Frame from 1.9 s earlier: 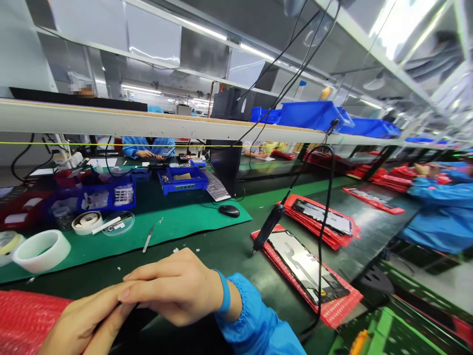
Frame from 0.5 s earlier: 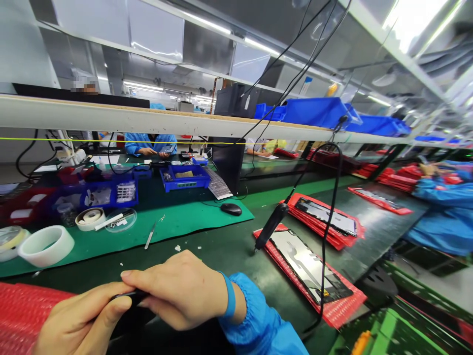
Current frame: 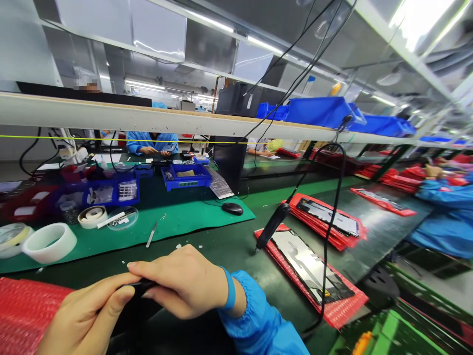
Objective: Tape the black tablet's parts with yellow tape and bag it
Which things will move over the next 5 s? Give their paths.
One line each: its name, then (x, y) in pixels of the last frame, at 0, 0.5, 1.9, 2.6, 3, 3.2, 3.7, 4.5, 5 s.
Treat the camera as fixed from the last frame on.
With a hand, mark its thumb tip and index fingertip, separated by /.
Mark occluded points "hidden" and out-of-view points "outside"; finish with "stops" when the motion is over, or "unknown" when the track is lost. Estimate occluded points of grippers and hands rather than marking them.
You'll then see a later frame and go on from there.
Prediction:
black tablet: (137, 311) (135, 307) (134, 304) (138, 299) (131, 302) (129, 307) (123, 314) (122, 302) (123, 304)
right hand: (145, 295)/(128, 267) (145, 290)/(134, 265) (142, 279)/(131, 278) (142, 278)/(132, 277) (146, 283)/(122, 269) (152, 283)/(119, 285) (148, 293)/(115, 297) (146, 281)/(113, 279) (145, 284)/(111, 283)

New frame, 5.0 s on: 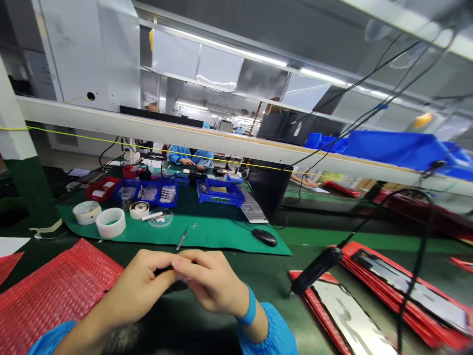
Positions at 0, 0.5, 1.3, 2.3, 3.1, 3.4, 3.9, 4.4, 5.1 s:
black tablet: (173, 286) (172, 278) (169, 275) (166, 273) (172, 272) (172, 277) (171, 287) (167, 290) (164, 280)
left hand: (185, 268)/(196, 273) (176, 253)/(187, 253) (172, 253)/(185, 248) (176, 253)/(186, 240) (176, 251)/(186, 244) (179, 256)/(191, 252) (185, 274)/(192, 289) (184, 281)/(192, 291) (176, 261)/(176, 261)
right hand: (188, 277)/(171, 264) (191, 267)/(175, 253) (192, 262)/(179, 252) (192, 254)/(180, 242) (192, 256)/(180, 245) (192, 265)/(181, 249) (192, 280)/(173, 270) (185, 289)/(169, 281) (187, 274)/(172, 255)

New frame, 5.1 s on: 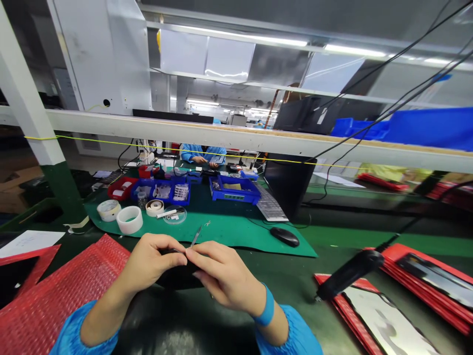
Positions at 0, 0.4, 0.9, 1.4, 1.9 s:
left hand: (188, 258)/(189, 258) (184, 246)/(189, 242) (193, 264)/(202, 242) (196, 264)/(204, 241) (185, 248)/(195, 242)
right hand: (200, 272)/(184, 252) (203, 257)/(189, 239) (199, 254)/(197, 226) unknown

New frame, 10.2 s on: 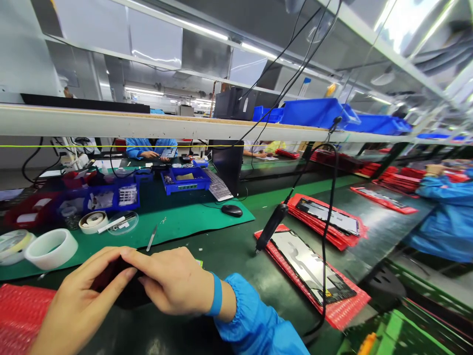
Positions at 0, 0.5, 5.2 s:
left hand: (132, 269)/(131, 255) (145, 279)/(141, 270) unknown
right hand: (144, 277)/(123, 250) (142, 286)/(121, 260) unknown

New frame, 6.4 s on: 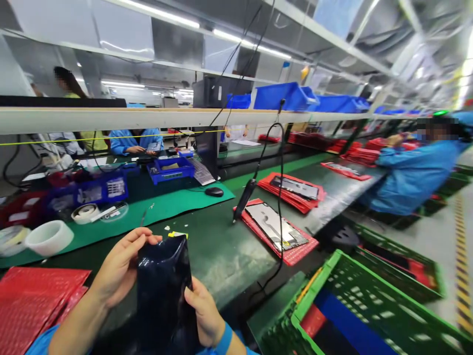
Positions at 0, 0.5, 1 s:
black tablet: (164, 298) (169, 305) (152, 334)
left hand: (150, 237)/(148, 234) (150, 247)/(151, 236) (111, 326)/(117, 290)
right hand: (183, 291)/(173, 279) (183, 291)/(175, 279) (172, 316)/(166, 314)

